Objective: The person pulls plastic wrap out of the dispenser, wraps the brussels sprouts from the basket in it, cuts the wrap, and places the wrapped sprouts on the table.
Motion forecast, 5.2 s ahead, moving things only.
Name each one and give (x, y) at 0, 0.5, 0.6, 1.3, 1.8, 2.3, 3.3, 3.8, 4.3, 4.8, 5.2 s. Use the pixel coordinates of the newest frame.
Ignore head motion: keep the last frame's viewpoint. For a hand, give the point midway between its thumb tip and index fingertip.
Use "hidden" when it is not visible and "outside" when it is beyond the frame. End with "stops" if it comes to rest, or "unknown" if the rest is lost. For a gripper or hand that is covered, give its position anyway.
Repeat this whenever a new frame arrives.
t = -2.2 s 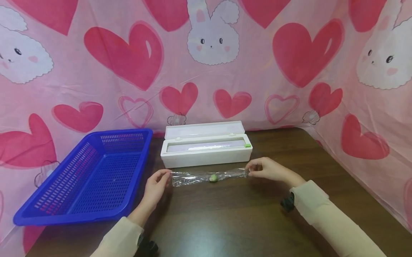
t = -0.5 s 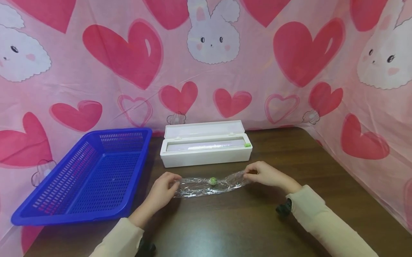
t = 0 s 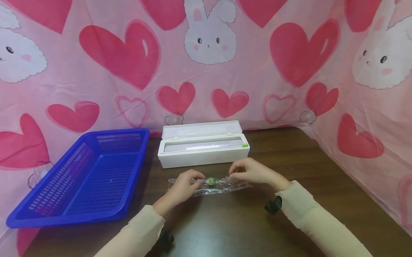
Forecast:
right hand: (231, 178) (214, 184) (214, 183) (213, 178) (212, 178) (212, 180) (213, 183) stops

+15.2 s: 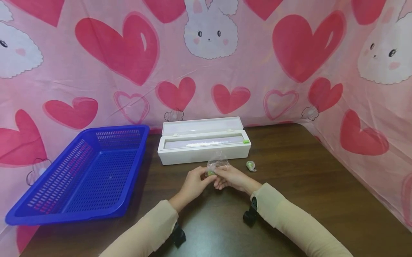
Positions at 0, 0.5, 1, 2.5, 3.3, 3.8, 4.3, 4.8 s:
left hand: (215, 177) (210, 170) (210, 169) (209, 167) (211, 170) (207, 170) stops

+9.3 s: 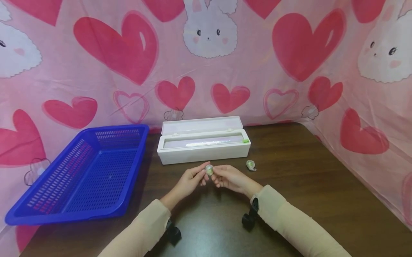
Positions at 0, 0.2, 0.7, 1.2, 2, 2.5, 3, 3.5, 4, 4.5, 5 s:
green brussels sprout: (209, 170) (210, 171) (210, 172) (210, 173) (214, 170) (223, 163) (230, 163) (233, 165) (236, 168) (237, 170) hidden
clear plastic wrap sheet: (209, 170) (210, 171) (210, 172) (210, 173) (214, 170) (223, 163) (230, 163) (233, 165) (236, 168) (237, 170) hidden
left hand: (208, 168) (212, 170) (213, 173) (214, 176) (213, 169) (209, 166) (203, 161) (197, 155) (194, 154) (193, 154) unknown
right hand: (212, 173) (212, 174) (214, 174) (213, 174) (215, 171) (224, 165) (231, 164) (236, 167) (238, 170) (239, 172) unknown

